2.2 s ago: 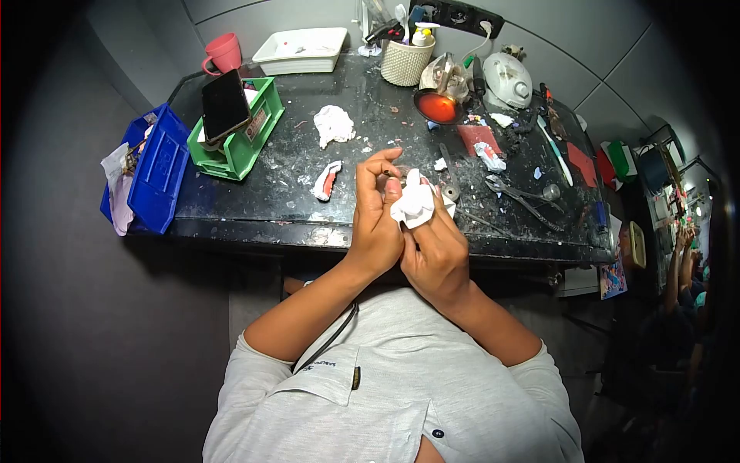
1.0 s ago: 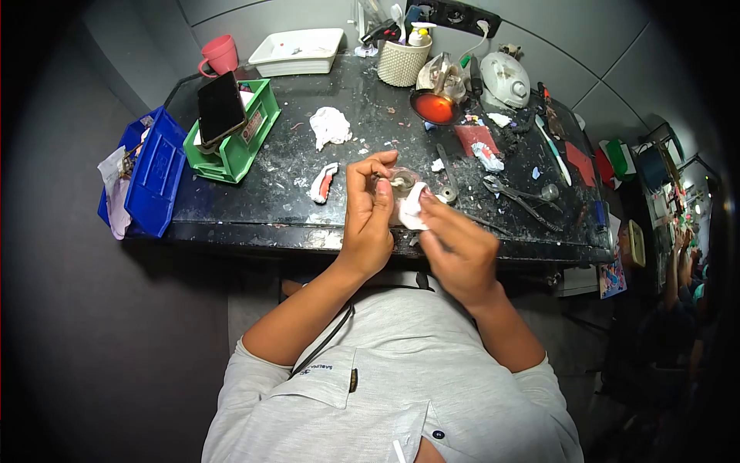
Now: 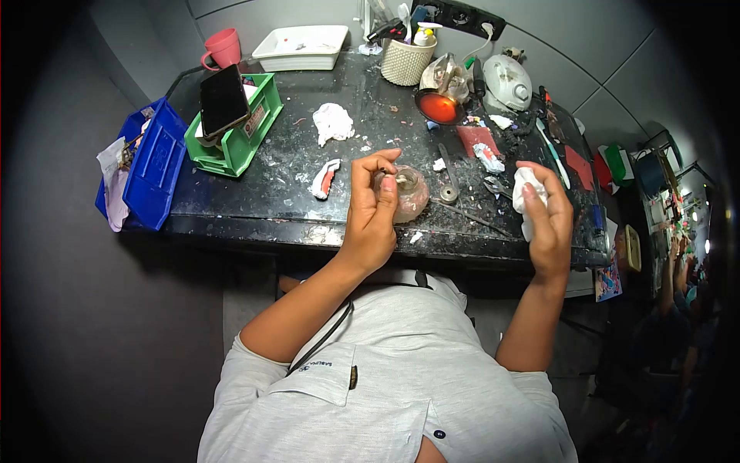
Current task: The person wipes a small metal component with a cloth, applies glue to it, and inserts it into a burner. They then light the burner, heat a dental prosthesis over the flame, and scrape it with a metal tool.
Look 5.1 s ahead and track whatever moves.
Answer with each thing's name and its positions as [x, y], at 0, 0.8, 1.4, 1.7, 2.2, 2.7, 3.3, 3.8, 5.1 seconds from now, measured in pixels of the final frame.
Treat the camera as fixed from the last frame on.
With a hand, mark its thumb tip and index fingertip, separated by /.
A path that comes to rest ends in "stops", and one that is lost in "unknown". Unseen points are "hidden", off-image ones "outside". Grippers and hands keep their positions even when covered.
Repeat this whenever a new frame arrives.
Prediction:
crumpled white tissue: [527, 194] [462, 158] [446, 176] [448, 202] [447, 204] [447, 208] [457, 202] [486, 177] [462, 189]
metal burner wick cap: [450, 193] [450, 193] hidden hidden hidden hidden hidden [476, 167] [450, 175]
left hand: [390, 177]/[393, 169] [407, 174]/[405, 163] [401, 175]/[401, 166] stops
right hand: [518, 187]/[517, 166] [476, 191]/[470, 172] [454, 181]/[457, 178] [454, 208]/[459, 198] [450, 204]/[447, 181] [453, 204]/[446, 189] [459, 195]/[457, 175] [489, 174]/[476, 151] [461, 188]/[457, 162]

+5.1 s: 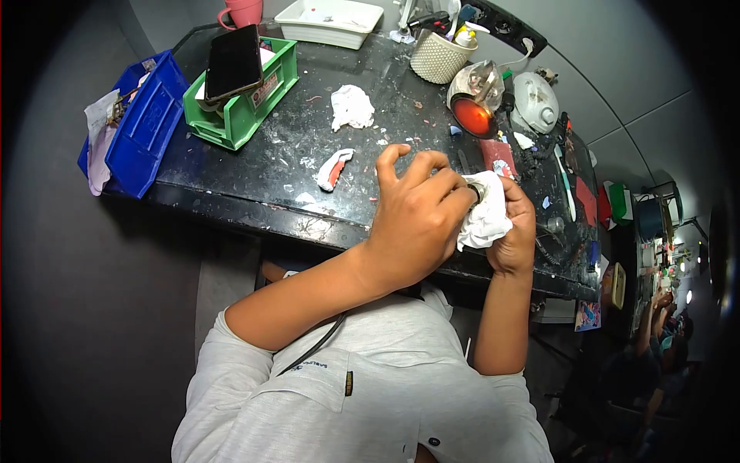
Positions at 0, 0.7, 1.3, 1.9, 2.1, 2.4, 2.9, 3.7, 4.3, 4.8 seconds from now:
crumpled white tissue: [486, 211] [480, 211] [488, 213] [487, 217] [490, 207] [486, 201] [483, 191] [505, 205] stops
metal burner wick cap: [473, 192] [470, 189] [473, 193] [471, 198] [461, 188] [457, 185] [449, 182] [448, 183] stops
small translucent glue bottle: [508, 90] [508, 90] [508, 90] [508, 90] [508, 90] [508, 90] [508, 90] [504, 93] [487, 157] [491, 152]
small green glue cap: [506, 74] [506, 74] [506, 74] [506, 74] [506, 74] [506, 74] [506, 74] [525, 81] [512, 141] [528, 173]
left hand: [461, 208]/[470, 201] [460, 205]/[466, 200] [467, 201]/[466, 193] [464, 202]/[465, 197] [457, 194]/[457, 189] [448, 186]/[444, 180] [438, 185]/[434, 178] stops
right hand: [481, 207]/[481, 178] [476, 203]/[478, 178] [482, 209]/[480, 179] [480, 213]/[478, 181] [491, 205]/[486, 176] [495, 204]/[489, 176] [505, 195]/[513, 164] [512, 85]/[511, 80] [497, 146]/[501, 143] [512, 179]/[526, 175]

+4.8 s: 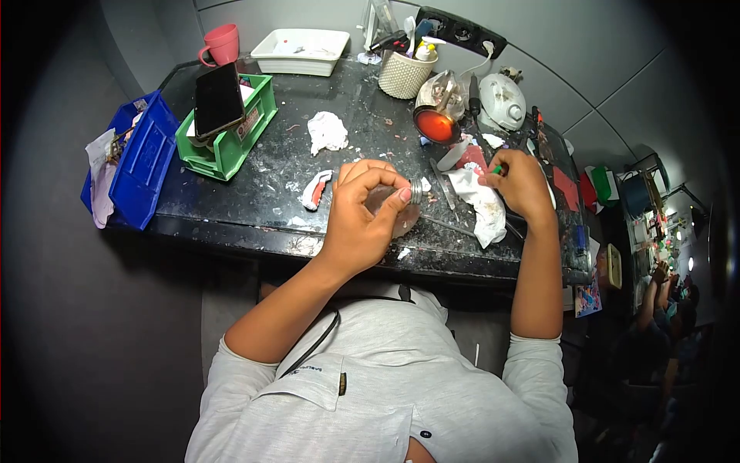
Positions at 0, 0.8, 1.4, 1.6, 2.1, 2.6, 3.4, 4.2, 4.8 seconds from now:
metal burner wick cap: [414, 192] [429, 207] [424, 208] [424, 209] [422, 211] stops
small translucent glue bottle: [453, 155] [453, 155] [453, 155] [453, 155] [452, 154] [471, 158] [469, 206] [464, 207] [462, 207]
small green glue cap: [498, 170] [509, 196] [509, 196] [509, 196] hidden hidden hidden hidden hidden
left hand: [407, 196]/[405, 192] [420, 206]/[416, 200] [411, 209]/[408, 198] stops
right hand: [484, 178]/[498, 172] [429, 220]/[437, 195] [426, 224]/[435, 198] [430, 223]/[440, 196] [454, 165]/[462, 151] [472, 166]/[477, 156] [478, 213]/[473, 195] stops

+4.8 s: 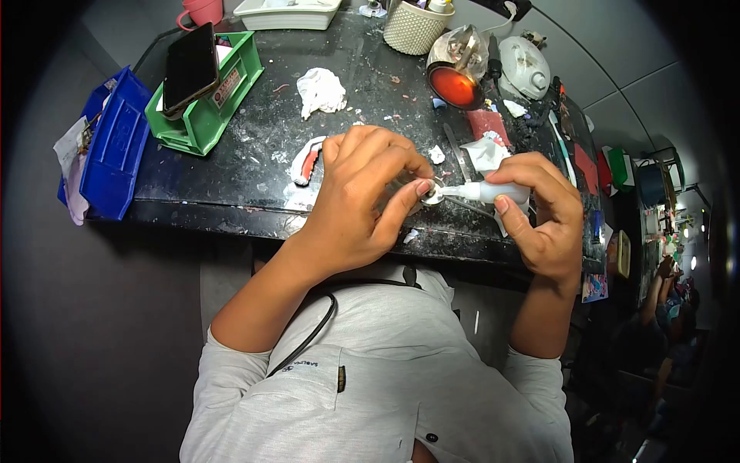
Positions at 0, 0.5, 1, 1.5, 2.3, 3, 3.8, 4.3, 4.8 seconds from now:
small translucent glue bottle: [488, 192] [486, 192] [485, 192] [485, 197] [538, 140] [495, 82] [492, 70] stops
right hand: [501, 200]/[495, 178] [499, 200]/[492, 179] [499, 201]/[492, 180] [499, 205]/[494, 182] [546, 152]/[542, 112] [487, 91]/[502, 86] [481, 90]/[489, 78] [421, 215]/[451, 172] [416, 216]/[438, 187]

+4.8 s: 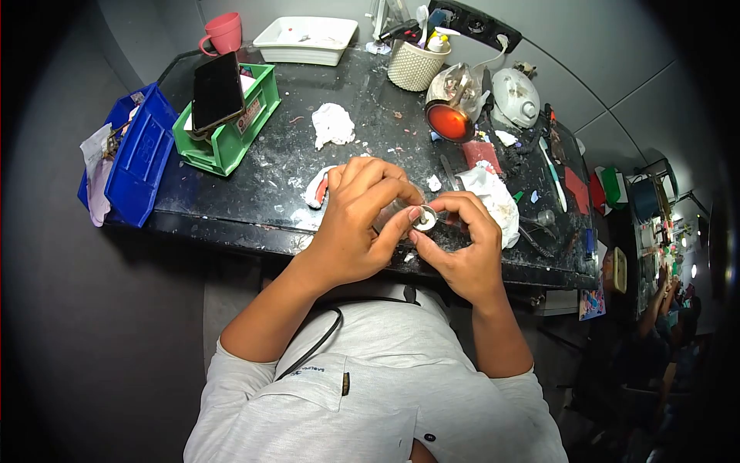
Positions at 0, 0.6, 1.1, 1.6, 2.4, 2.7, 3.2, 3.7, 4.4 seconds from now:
metal burner wick cap: [424, 218] [424, 220] [432, 218] [441, 196] [409, 195] stops
left hand: [414, 215]/[412, 203] [411, 217]/[410, 203] [409, 216]/[408, 202] [406, 213]/[406, 196] [410, 237]/[396, 163] [407, 234]/[397, 164] [398, 230]/[395, 165] [398, 230]/[396, 166] [403, 234]/[400, 169]
right hand: [415, 236]/[434, 210] [420, 232]/[438, 207] [425, 240]/[437, 208] [432, 217]/[442, 185] [414, 211]/[414, 182] [406, 211]/[422, 188] [396, 206]/[420, 183] [393, 201]/[426, 195] [394, 204]/[421, 193]

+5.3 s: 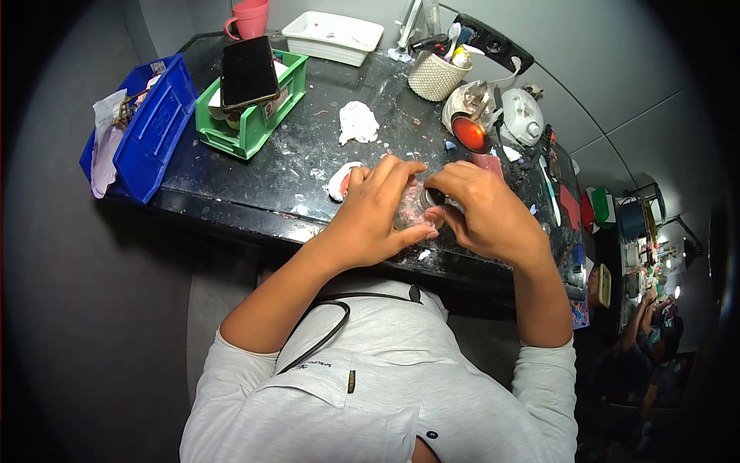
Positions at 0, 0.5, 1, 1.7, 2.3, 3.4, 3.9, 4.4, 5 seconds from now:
crumpled white tissue: [517, 212] [517, 212] [517, 212] [517, 212] [511, 224] [567, 199] stops
left hand: [429, 235]/[423, 169] [427, 234]/[423, 168] [419, 232]/[425, 169] [420, 229]/[424, 169] [432, 227]/[421, 161] [422, 190]/[416, 169] [419, 191]/[410, 189] [424, 198]/[422, 174] [436, 207]/[440, 177]
right hand: [424, 211]/[436, 191] [431, 210]/[441, 185] [429, 211]/[451, 199] [422, 202]/[445, 199] [504, 212]/[508, 206] [518, 248]/[518, 248] [501, 251]/[506, 256] [506, 257]/[511, 251] [507, 259]/[514, 257]

